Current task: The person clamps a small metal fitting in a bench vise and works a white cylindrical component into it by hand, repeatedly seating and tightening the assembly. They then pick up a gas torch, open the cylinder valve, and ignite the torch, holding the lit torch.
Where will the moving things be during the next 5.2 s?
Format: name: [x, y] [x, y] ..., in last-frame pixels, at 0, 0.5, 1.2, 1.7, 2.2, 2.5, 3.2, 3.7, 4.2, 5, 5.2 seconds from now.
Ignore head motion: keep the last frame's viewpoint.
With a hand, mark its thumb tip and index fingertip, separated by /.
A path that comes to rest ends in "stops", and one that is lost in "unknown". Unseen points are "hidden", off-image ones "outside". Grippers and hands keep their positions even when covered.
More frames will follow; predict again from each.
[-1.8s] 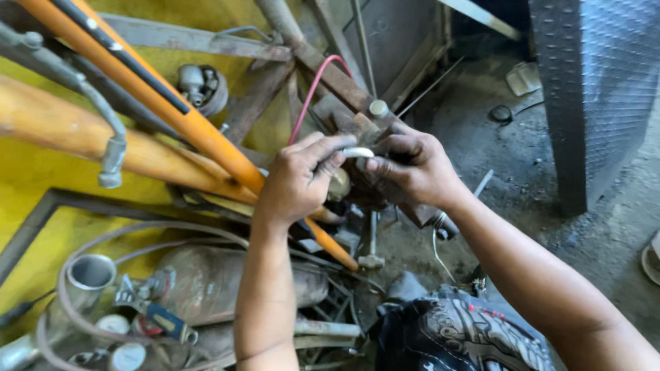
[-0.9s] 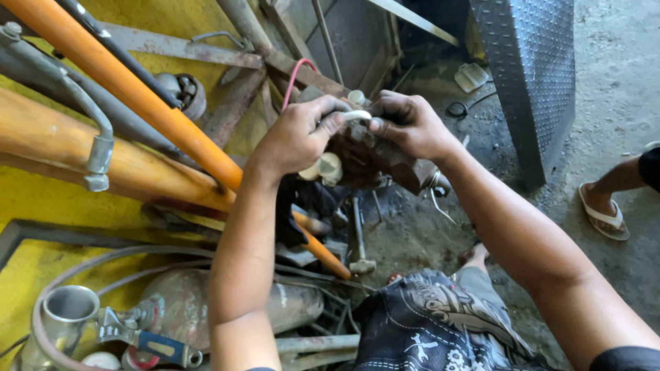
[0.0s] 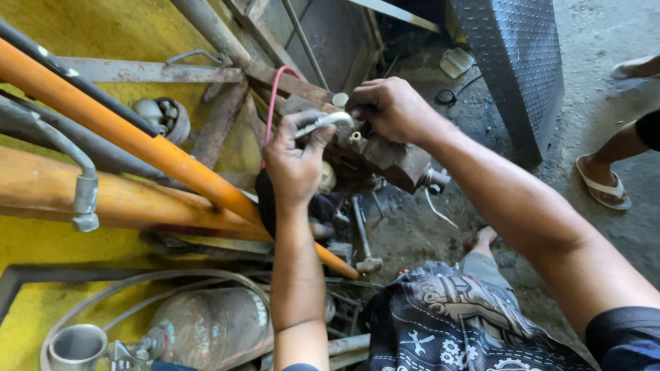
bent silver-white tube fitting: [331, 120] [340, 126] [342, 134] [346, 131] [340, 132] [336, 132] hidden hidden hidden hidden hidden
left hand: [333, 125]/[318, 115] [336, 133]/[324, 126] [346, 139]/[333, 121] [351, 137]/[342, 122] [343, 146]/[332, 123] [341, 153]/[322, 116] [346, 146]/[353, 135] [343, 145]/[348, 138] [335, 143]/[338, 144] stops
right hand: [355, 118]/[351, 111] [353, 126]/[349, 118] [350, 129]/[346, 119] [346, 129]/[344, 120] [343, 133]/[343, 121] [343, 133]/[341, 119] [346, 134]/[339, 118] [344, 133]/[340, 117] [341, 134]/[334, 122] stops

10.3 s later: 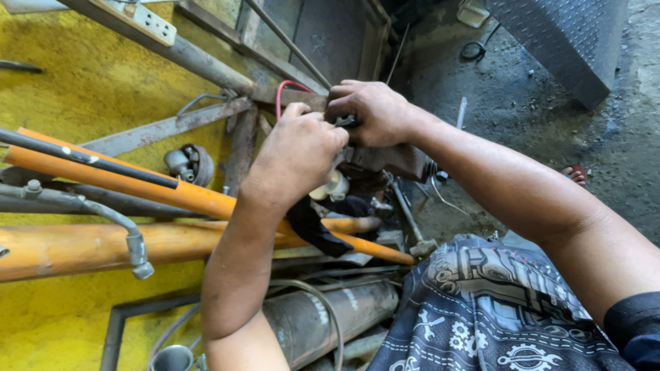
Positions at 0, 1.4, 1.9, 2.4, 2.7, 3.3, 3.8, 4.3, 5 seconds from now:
left hand: [332, 149]/[332, 151] [317, 184]/[307, 177] [348, 149]/[343, 138] [354, 148]/[345, 134] [354, 148]/[344, 133] [352, 147]/[342, 134] [349, 166]/[340, 155] [415, 231]/[409, 219] [603, 358]/[593, 342]
right hand: [346, 140]/[333, 122] [353, 129]/[331, 110] [363, 132]/[360, 118] [359, 136]/[356, 122] [358, 136]/[355, 122] [357, 135]/[354, 121] [372, 127]/[368, 114] [497, 191]/[489, 180] outside

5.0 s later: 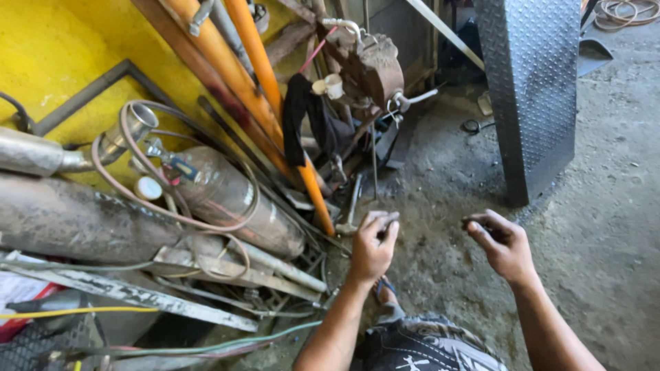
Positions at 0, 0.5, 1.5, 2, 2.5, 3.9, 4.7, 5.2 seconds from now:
blue-handled adjustable wrench: [177, 164] [177, 164] [177, 164] [177, 164] hidden [173, 145] [183, 118] [161, 107]
left hand: [396, 224]/[397, 215] [379, 224]/[375, 224] [348, 250]/[346, 244] [243, 309]/[239, 303] [174, 323]/[171, 317] [190, 267]/[188, 266] [189, 254]/[188, 258] [193, 266]/[189, 267]
right hand: [469, 227]/[465, 224] [356, 233]/[328, 217] [409, 278]/[407, 282] [356, 278]/[357, 280] [250, 270]/[258, 260] [196, 148]/[199, 136] [195, 96]/[196, 86] [156, 81]/[155, 70]

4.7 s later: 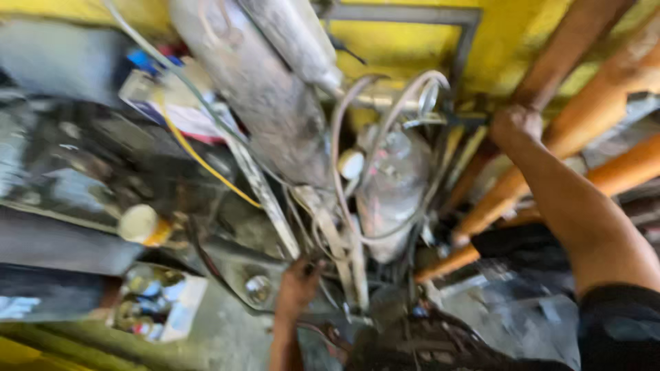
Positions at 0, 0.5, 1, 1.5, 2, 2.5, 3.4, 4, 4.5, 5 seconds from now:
blue-handled adjustable wrench: [456, 121] [450, 88] [454, 91] [450, 94] [454, 107] [454, 104] [437, 108] stops
left hand: [322, 261]/[318, 256] [313, 264]/[310, 256] [223, 72]/[218, 71] outside outside outside outside outside unknown
right hand: [496, 112]/[509, 101] [480, 55]/[494, 42] [465, 71]/[479, 67] [463, 71]/[457, 78] [478, 94]/[470, 98] [471, 92]/[467, 99] [466, 162]/[470, 154] [432, 170]/[432, 159] [394, 181]/[391, 171] [363, 200]/[359, 192]

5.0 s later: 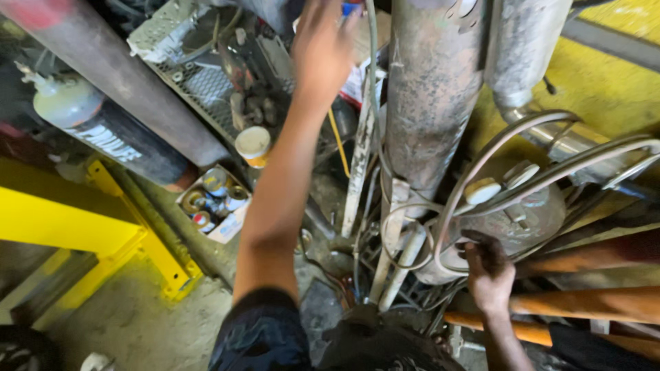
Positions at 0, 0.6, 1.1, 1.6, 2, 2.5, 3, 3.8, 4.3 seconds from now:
brass gas torch: hidden [321, 127] [401, 170] [415, 238] [410, 302] [379, 322] [376, 368] outside outside
yellow lighter: hidden [286, 159] [286, 159] [286, 159] hidden hidden hidden outside outside
left hand: [333, 48]/[325, 33] [347, 188]/[345, 187] [403, 282]/[400, 258] [317, 202]/[311, 197] [298, 160]/[286, 159] [287, 167]/[277, 162] [299, 199]/[287, 192] outside outside
right hand: [469, 247]/[469, 236] [373, 213]/[376, 196] [409, 219]/[406, 210] [456, 313]/[432, 285] outside/[420, 358] outside outside outside outside

